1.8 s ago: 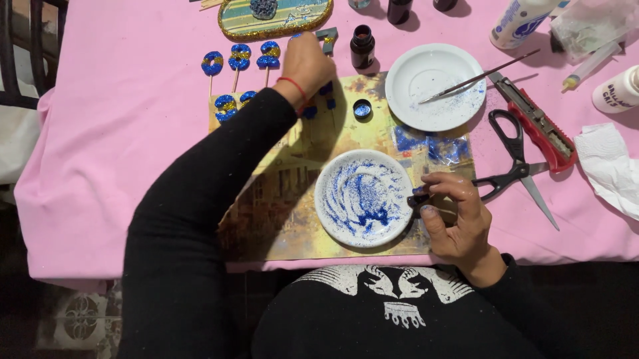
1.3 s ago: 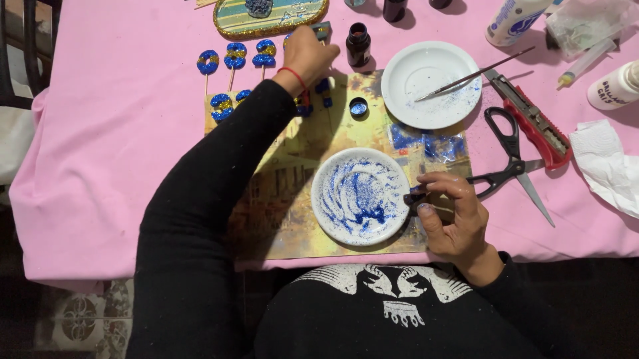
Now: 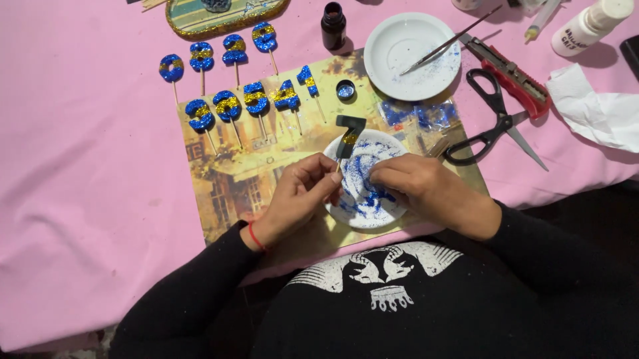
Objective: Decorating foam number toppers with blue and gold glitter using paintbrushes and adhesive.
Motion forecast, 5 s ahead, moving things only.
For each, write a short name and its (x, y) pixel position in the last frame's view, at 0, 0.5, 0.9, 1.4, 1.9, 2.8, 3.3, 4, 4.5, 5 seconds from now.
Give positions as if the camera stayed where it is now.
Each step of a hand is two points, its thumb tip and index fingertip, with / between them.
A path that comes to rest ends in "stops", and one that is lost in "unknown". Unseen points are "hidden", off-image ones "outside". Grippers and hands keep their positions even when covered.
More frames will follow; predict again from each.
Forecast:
dark foam number 7 topper with gold stripe: (348, 137) (336, 142) (340, 142) (344, 145) (346, 147) (341, 146) (338, 150) (342, 153) (349, 154) (352, 157)
long thin paintbrush: (450, 42) (450, 42) (450, 42) (450, 42) (431, 50) (451, 47) (477, 37) (471, 106) (471, 160) (468, 158)
left hand: (341, 175)/(345, 176) (328, 175)/(335, 171) (327, 171)/(333, 165) (335, 181)/(336, 181) (337, 185)/(338, 186) (335, 185)/(336, 187) (332, 188)/(333, 189) (335, 193)/(336, 194) (340, 195)/(340, 197) (342, 197)/(343, 200)
right hand: (381, 181)/(372, 179) (381, 171)/(370, 171) (378, 173)/(375, 177) (453, 49)/(470, 69) (448, 24)/(454, 35) (443, 39)/(441, 44) (471, 21)/(467, 37) (450, 90)/(455, 92) (415, 152)/(403, 142) (406, 148)/(398, 141)

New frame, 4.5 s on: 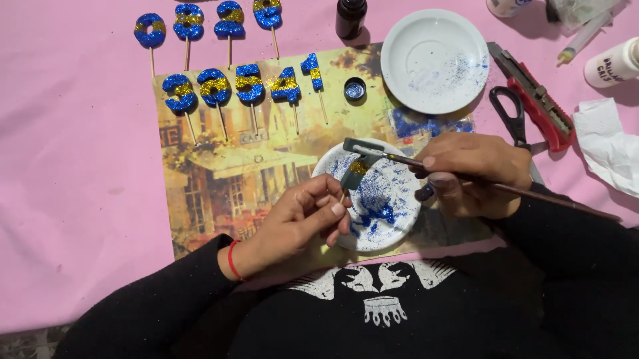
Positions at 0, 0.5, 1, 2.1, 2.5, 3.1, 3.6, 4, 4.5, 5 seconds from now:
dark foam number 7 topper with gold stripe: (359, 166) (362, 169) (361, 170) (351, 164) (349, 166) (366, 178) (369, 182) (367, 179) (362, 175) (362, 174)
long thin paintbrush: (481, 182) (480, 177) (487, 180) (441, 184) (456, 182) (505, 120) (511, 108) (511, 106) (502, 113) (505, 117)
right hand: (439, 178)/(426, 164) (429, 172)/(419, 161) (434, 171)/(424, 167) (409, 178)/(408, 179) (428, 181)/(422, 167) (447, 131)/(432, 129) (457, 124)/(440, 122) (459, 122)/(439, 122) (451, 130)/(432, 133) (447, 140)/(435, 136)

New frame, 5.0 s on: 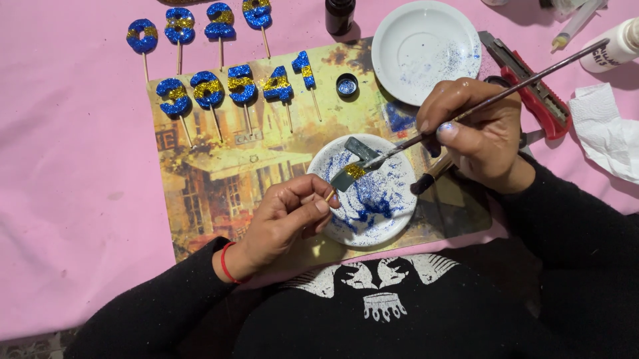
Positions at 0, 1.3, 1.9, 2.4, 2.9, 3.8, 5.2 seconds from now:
long thin paintbrush: (485, 104) (479, 109) (480, 111) (475, 112) (482, 101) (464, 80) (473, 78)
right hand: (439, 130)/(427, 127) (437, 131)/(426, 126) (442, 129)/(432, 124) (436, 130)/(425, 127) (442, 119)/(434, 117) (430, 92)/(426, 105) (445, 97)/(428, 102)

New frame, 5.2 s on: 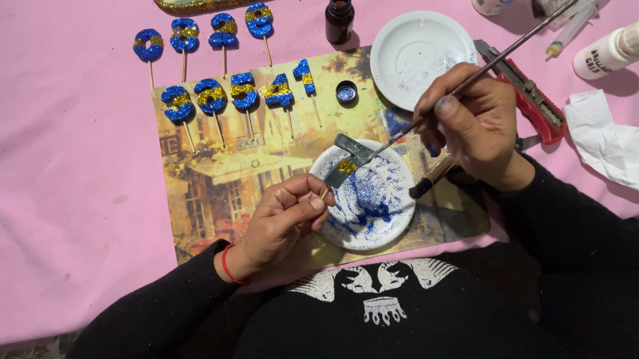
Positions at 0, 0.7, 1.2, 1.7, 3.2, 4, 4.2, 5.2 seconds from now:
dark foam number 7 topper with gold stripe: (346, 164) (351, 169) (353, 170) (353, 171) (348, 170) (341, 170) (340, 168) (345, 181)
long thin paintbrush: (466, 83) (472, 77) (470, 79) (470, 79) (481, 166) (449, 108) (442, 140) (479, 157)
left hand: (321, 202)/(332, 203) (324, 204)/(333, 206) (325, 205)/(335, 207) (326, 206)/(335, 208) (320, 193)/(328, 201) (321, 195)/(326, 195) (319, 197)/(329, 183) (328, 204)/(336, 196)
right hand: (439, 101)/(423, 106) (438, 96)/(423, 100) (432, 100)/(419, 103) (431, 99)/(419, 105) (427, 166)/(415, 158) (455, 151)/(445, 137) (428, 142)/(414, 137) (444, 155)/(441, 147)

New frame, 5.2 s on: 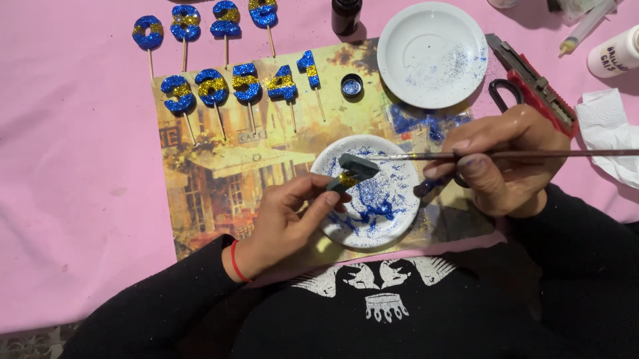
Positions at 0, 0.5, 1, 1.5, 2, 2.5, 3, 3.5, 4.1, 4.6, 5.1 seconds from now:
dark foam number 7 topper with gold stripe: (351, 176) (345, 178) (347, 170) (344, 169) (333, 165) (331, 157) (330, 157) (320, 147) (345, 188) (348, 191) (349, 195)
long thin paintbrush: (499, 155) (477, 151) (479, 163) (466, 169) (484, 59) (485, 72) (459, 65) (422, 85) stops
brown glitter bottle: (346, 15) (346, 15) (346, 15) (346, 15) (346, 15) (346, 15) (346, 15) (362, 65) (394, 165) (401, 196) (391, 199)
left hand: (334, 198)/(342, 191) (338, 203)/(342, 190) (335, 197)/(343, 190) (334, 194)/(344, 195) (325, 190)/(334, 186) (325, 179)/(332, 179) (324, 179)/(331, 177) (319, 167)/(323, 167) (333, 203)/(336, 211) (336, 207)/(335, 217) (337, 210)/(334, 221)
right hand: (457, 151)/(454, 143) (461, 155)/(458, 141) (443, 160)/(432, 154) (436, 163)/(425, 156) (482, 62)/(468, 44) (484, 56)/(475, 47) (465, 57)/(450, 47) unknown

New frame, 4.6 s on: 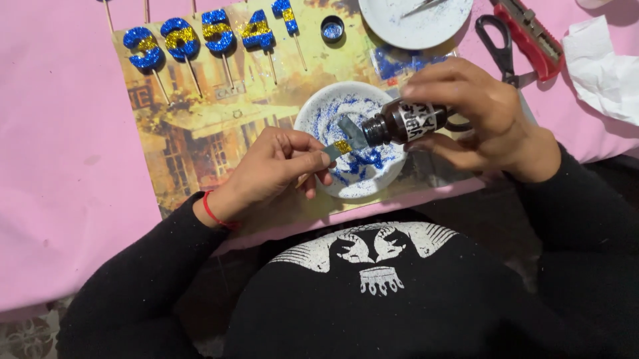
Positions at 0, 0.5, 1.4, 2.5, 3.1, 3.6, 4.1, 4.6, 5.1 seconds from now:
brown glitter bottle: (406, 122) (398, 125) (397, 127) (396, 116) (411, 130) (406, 138) (403, 138) (398, 138) (396, 140)
right hand: (411, 143)/(407, 99) (408, 149)/(400, 100) (405, 148)/(396, 103) (395, 140)/(396, 86) (416, 153)/(416, 102) (408, 159)/(411, 111) (405, 158)/(408, 111) (397, 161)/(398, 114) (396, 162)/(395, 117)

